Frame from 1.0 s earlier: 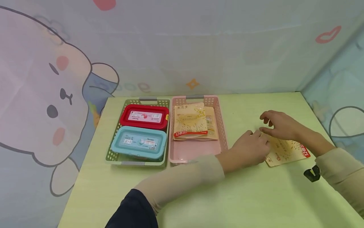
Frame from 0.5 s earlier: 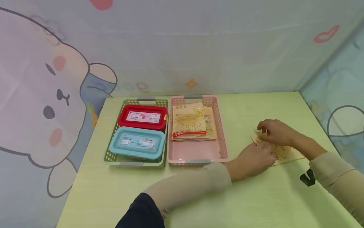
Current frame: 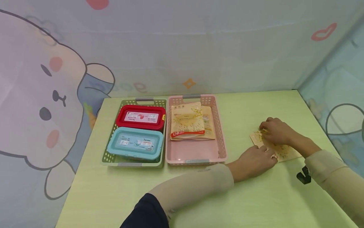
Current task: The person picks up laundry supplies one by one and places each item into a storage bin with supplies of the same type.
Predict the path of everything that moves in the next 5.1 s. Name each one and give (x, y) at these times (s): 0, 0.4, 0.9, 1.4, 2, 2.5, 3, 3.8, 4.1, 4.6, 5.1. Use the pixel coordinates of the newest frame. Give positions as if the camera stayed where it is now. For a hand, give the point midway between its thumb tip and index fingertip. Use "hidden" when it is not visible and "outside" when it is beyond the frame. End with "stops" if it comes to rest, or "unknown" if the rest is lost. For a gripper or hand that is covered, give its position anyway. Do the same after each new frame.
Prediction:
yellow laundry supply pouch: (278, 146) (278, 151) (280, 155) (277, 156) (271, 152) (265, 142) (259, 140) (255, 135) (248, 126) (236, 116) (228, 105)
left hand: (263, 159) (259, 160) (256, 158) (253, 150) (249, 146) (247, 132) (244, 126) (236, 117) (227, 111) (212, 104) (202, 98)
right hand: (255, 131) (254, 135) (255, 137) (254, 138) (250, 134) (248, 124) (245, 121) (240, 122) unknown

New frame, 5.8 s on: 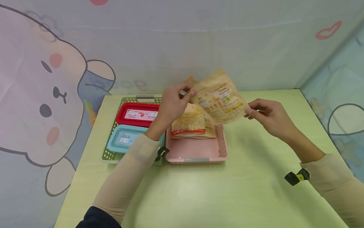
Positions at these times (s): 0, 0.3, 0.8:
yellow laundry supply pouch: (220, 98) (217, 93) (215, 86)
left hand: (195, 93) (192, 87) (190, 75)
right hand: (240, 111) (237, 107) (233, 103)

